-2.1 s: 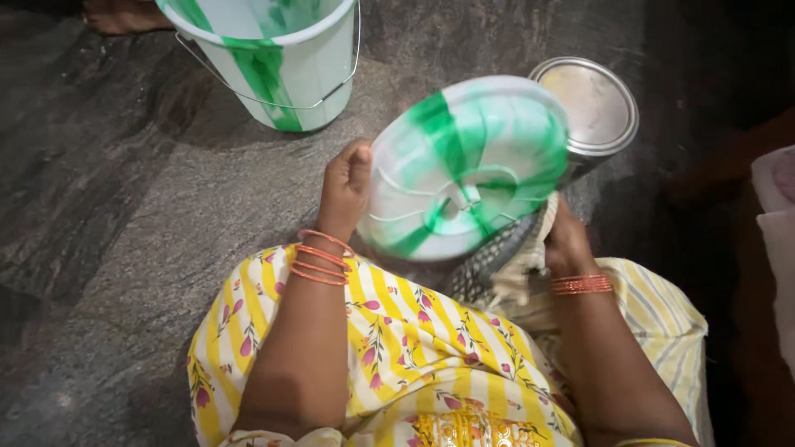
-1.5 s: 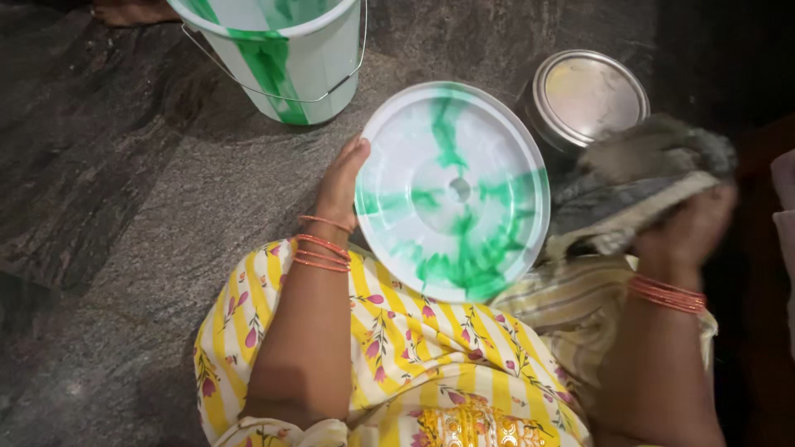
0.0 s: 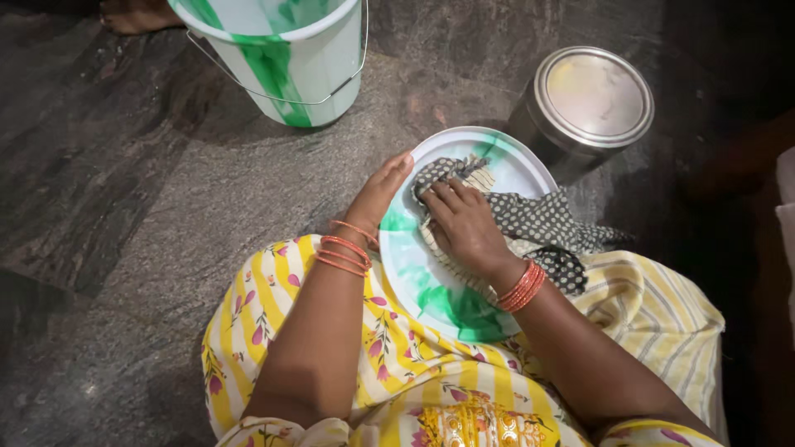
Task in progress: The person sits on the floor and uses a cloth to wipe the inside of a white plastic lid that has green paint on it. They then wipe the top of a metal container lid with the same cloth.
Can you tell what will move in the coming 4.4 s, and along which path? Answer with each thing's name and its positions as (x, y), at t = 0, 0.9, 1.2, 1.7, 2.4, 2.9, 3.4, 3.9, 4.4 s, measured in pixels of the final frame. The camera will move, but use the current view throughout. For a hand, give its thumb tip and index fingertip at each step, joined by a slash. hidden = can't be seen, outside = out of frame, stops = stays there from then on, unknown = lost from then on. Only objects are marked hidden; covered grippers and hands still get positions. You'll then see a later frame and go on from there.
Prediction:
white and green plastic lid: (470, 233) (467, 237) (468, 237) (470, 225) (467, 204) (468, 206) (471, 207) (467, 206) (478, 213)
dotted grey and beige cloth: (512, 221) (510, 224) (509, 225) (513, 248) (553, 237) (551, 239) (548, 241) (538, 236) (516, 173)
left hand: (405, 160)/(417, 154) (408, 166)/(416, 161) (410, 167)/(417, 159) (402, 168)/(412, 159) (396, 158)/(402, 143) (401, 158)/(409, 144) (404, 163)/(405, 147) (403, 160)/(408, 145) (415, 175)/(424, 143)
right hand: (434, 227)/(425, 191) (432, 231)/(424, 198) (432, 231)/(423, 199) (448, 327)/(439, 314) (514, 265)/(507, 238) (508, 272)/(499, 245) (507, 272)/(501, 247) (511, 240)/(511, 237) (443, 163)/(435, 128)

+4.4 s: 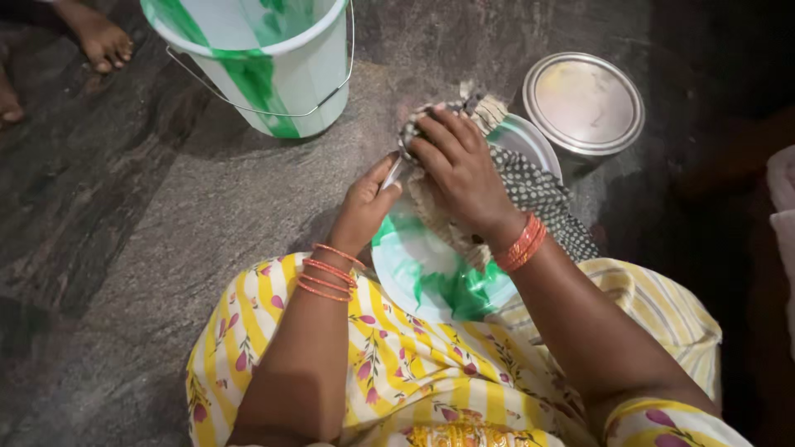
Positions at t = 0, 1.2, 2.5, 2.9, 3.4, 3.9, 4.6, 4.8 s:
white and green plastic lid: (462, 223) (463, 211) (457, 214) (465, 212) (450, 210) (464, 218) (442, 199) (448, 204)
dotted grey and beige cloth: (497, 184) (515, 200) (505, 205) (483, 194) (503, 204) (482, 197) (501, 203) (487, 201)
left hand: (397, 187)/(405, 154) (410, 189)/(414, 170) (443, 166)/(446, 150) (451, 164)/(458, 149) (421, 159)/(426, 147) (452, 167)/(455, 156) (417, 156)/(415, 137) (433, 158)/(438, 141)
right hand: (424, 175)/(413, 140) (536, 148)/(530, 112) (521, 164)/(521, 135) (487, 169)/(478, 135) (523, 165)/(519, 143) (496, 180)/(487, 140) (523, 173)/(519, 139) (504, 183)/(498, 142)

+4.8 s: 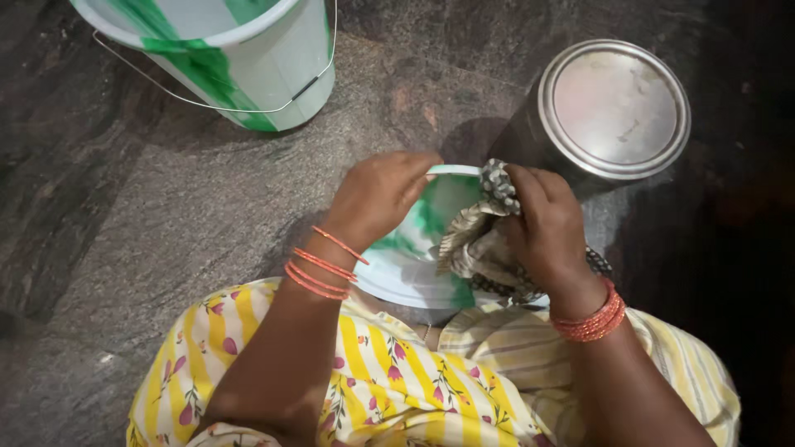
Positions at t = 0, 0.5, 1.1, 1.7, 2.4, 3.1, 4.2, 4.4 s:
white and green plastic lid: (445, 237) (445, 214) (447, 203) (447, 195) (451, 193) (450, 195) (448, 195) (444, 205)
dotted grey and beige cloth: (492, 236) (518, 232) stops
left hand: (429, 181)/(437, 161) (402, 165)/(401, 146) (389, 150)/(391, 137) (373, 144)/(374, 134) (371, 139)/(372, 130) (373, 143)/(377, 134) (382, 144)/(384, 129) (396, 163)/(395, 138)
right hand: (515, 214)/(510, 167) (554, 196)/(559, 157) (551, 194)/(557, 157) (554, 189)/(559, 156) (558, 191)/(567, 154) (559, 189)/(564, 155) (552, 195)/(557, 161) (548, 198)/(551, 158)

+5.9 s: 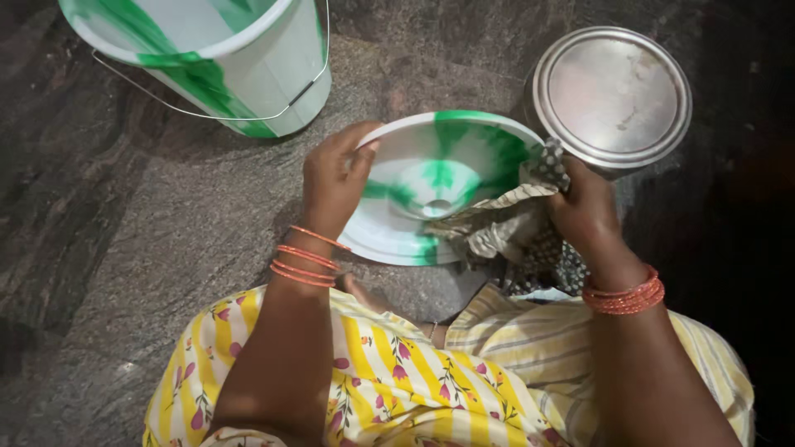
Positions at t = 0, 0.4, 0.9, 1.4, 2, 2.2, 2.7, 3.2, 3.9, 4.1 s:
white and green plastic lid: (442, 189) (436, 202) (433, 154) (432, 115) (423, 160) (425, 167) (424, 164) (409, 192) (422, 219) (422, 222)
dotted grey and beige cloth: (517, 221) (511, 224) (515, 221) (527, 214) (553, 227) (565, 232) (567, 228) (590, 218) (493, 248) (505, 253)
left hand: (375, 148)/(377, 125) (387, 161)/(396, 134) (311, 127)/(312, 114) (291, 121)/(290, 106) (270, 135)/(296, 120) (270, 147)/(291, 115) (282, 156)/(301, 107) (297, 178)/(319, 114) (360, 174)/(365, 169) (360, 176)/(363, 172)
right hand: (554, 190)/(554, 161) (548, 189)/(542, 151) (546, 179)/(550, 156) (544, 180)/(544, 158) (558, 177)/(565, 136) (558, 175)/(566, 137) (560, 176)/(563, 140) (651, 182)/(651, 147) (487, 229)/(473, 201) (475, 246)/(469, 227)

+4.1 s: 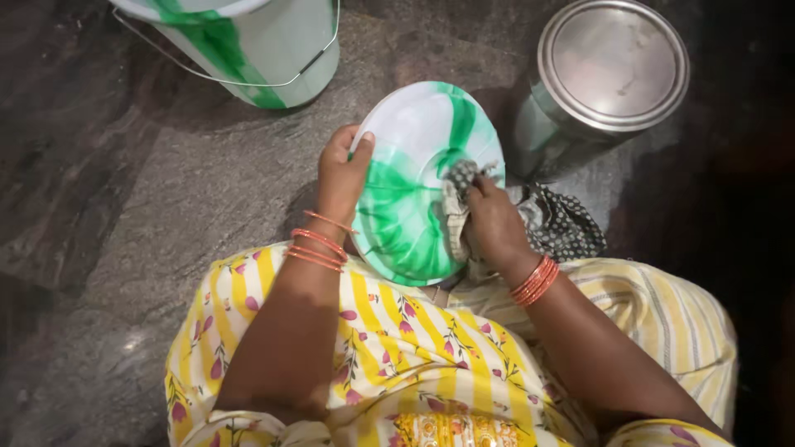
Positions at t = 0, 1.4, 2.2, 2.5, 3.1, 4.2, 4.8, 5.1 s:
white and green plastic lid: (427, 184) (427, 192) (420, 192) (422, 191) (422, 192) (425, 196) stops
dotted grey and beige cloth: (503, 217) (485, 234) (461, 220) (464, 248) (458, 222) (414, 208) (511, 206) (478, 194)
left hand: (370, 136)/(373, 135) (381, 141)/(380, 132) (378, 139)/(376, 132) (378, 137)/(373, 127) (383, 138)/(378, 128) (367, 137)/(387, 129) (376, 142)/(396, 138) (377, 143)/(397, 135)
right hand: (475, 210)/(470, 193) (488, 224)/(471, 188) (442, 193)/(449, 170) (442, 250)/(434, 213) (472, 199)/(457, 176) (399, 214)/(384, 173) (528, 162)/(525, 140) (489, 155)/(502, 120)

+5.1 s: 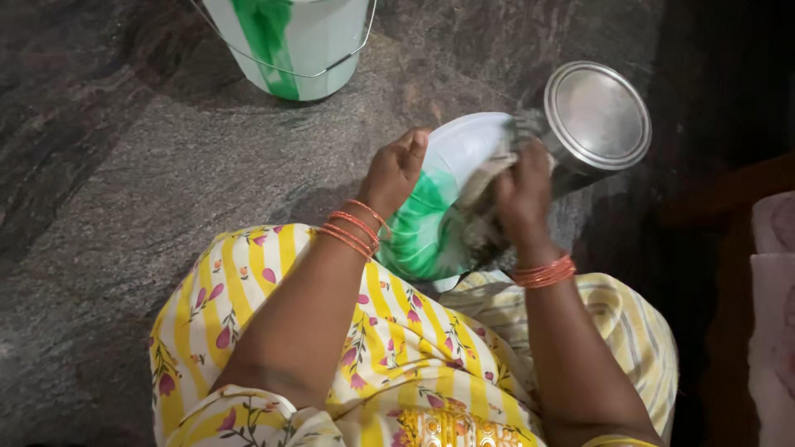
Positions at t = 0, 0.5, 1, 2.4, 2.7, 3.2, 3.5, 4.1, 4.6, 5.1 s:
white and green plastic lid: (450, 195) (451, 196) (459, 195) (461, 193) (464, 192) (463, 205) (457, 199) (472, 192) (475, 209) (466, 201)
dotted grey and beige cloth: (491, 201) (496, 203) (500, 245) (494, 245) (520, 234) (474, 184) (492, 198) (510, 242) (481, 192) (504, 221)
left hand: (424, 135)/(433, 135) (427, 144)/(427, 134) (414, 141)/(417, 140) (434, 144)/(420, 140) (406, 132)/(401, 155) (439, 151)/(431, 149) (440, 146)/(425, 155) (412, 127)/(408, 153) (447, 153)/(432, 162) (430, 143)/(417, 160)
right hand: (506, 168)/(523, 140) (517, 164)/(527, 137) (541, 202)/(523, 190) (544, 194)/(520, 190) (569, 184)/(558, 174) (467, 181)/(484, 141) (519, 161)/(540, 134) (571, 196)/(557, 182) (476, 191)/(494, 148) (556, 172)/(553, 153)

